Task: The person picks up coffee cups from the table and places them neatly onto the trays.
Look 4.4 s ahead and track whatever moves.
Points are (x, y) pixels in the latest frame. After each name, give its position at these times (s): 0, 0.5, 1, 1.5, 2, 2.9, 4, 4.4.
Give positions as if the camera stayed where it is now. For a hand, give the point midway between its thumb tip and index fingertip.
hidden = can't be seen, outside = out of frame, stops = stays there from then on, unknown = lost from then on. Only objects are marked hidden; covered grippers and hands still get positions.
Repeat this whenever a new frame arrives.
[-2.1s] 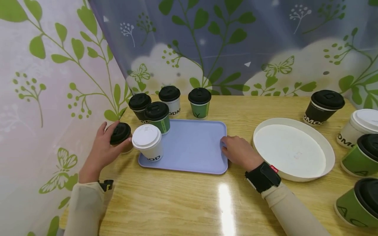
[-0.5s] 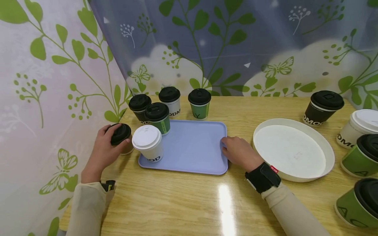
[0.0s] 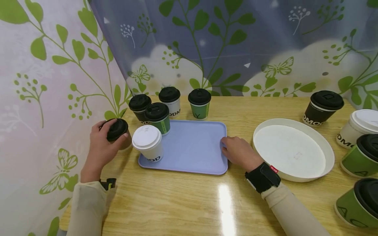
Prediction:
brown paper cup with black lid: (119, 134) (109, 127) (110, 120) (121, 122) (136, 123) (168, 114) (194, 113) (194, 116)
left hand: (125, 128) (113, 118) (113, 111) (125, 114) (141, 117) (175, 109) (200, 108) (199, 111)

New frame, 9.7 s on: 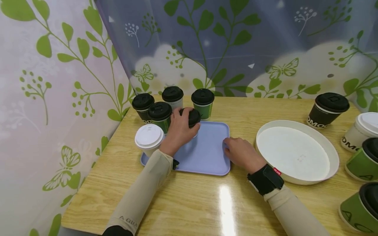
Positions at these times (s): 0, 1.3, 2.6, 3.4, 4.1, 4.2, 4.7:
left hand: (196, 116) (195, 115) (142, 94) (152, 94) stops

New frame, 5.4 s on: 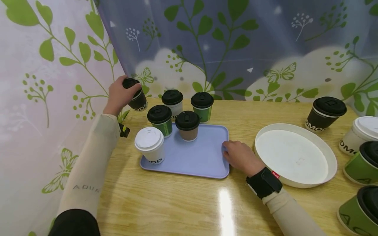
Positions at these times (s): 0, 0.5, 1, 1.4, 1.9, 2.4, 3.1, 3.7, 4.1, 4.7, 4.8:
black paper cup with black lid: (135, 95) (137, 85) (151, 84) (164, 93) (184, 121) (187, 136) (186, 146) stops
left hand: (137, 81) (140, 71) (156, 72) (168, 80) (191, 109) (195, 124) (195, 133) stops

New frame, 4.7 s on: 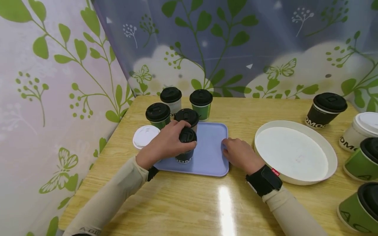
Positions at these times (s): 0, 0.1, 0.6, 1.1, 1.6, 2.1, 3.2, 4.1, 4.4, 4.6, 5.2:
left hand: (193, 134) (193, 134) (192, 134) (192, 132) (190, 112) (176, 90) (175, 90) unknown

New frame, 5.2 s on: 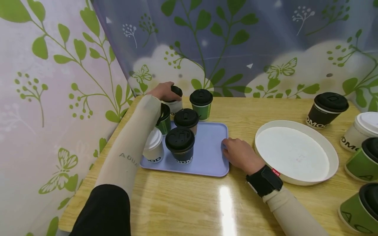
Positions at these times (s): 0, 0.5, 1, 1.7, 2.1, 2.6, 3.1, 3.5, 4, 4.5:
white paper cup with black lid: (174, 100) (170, 91) (171, 80) (177, 71) (193, 77) (210, 96) (213, 106) (214, 111) (211, 120) (212, 122)
left hand: (178, 92) (176, 80) (174, 66) (179, 58) (198, 63) (218, 85) (222, 97) (224, 102) (222, 110) (221, 113)

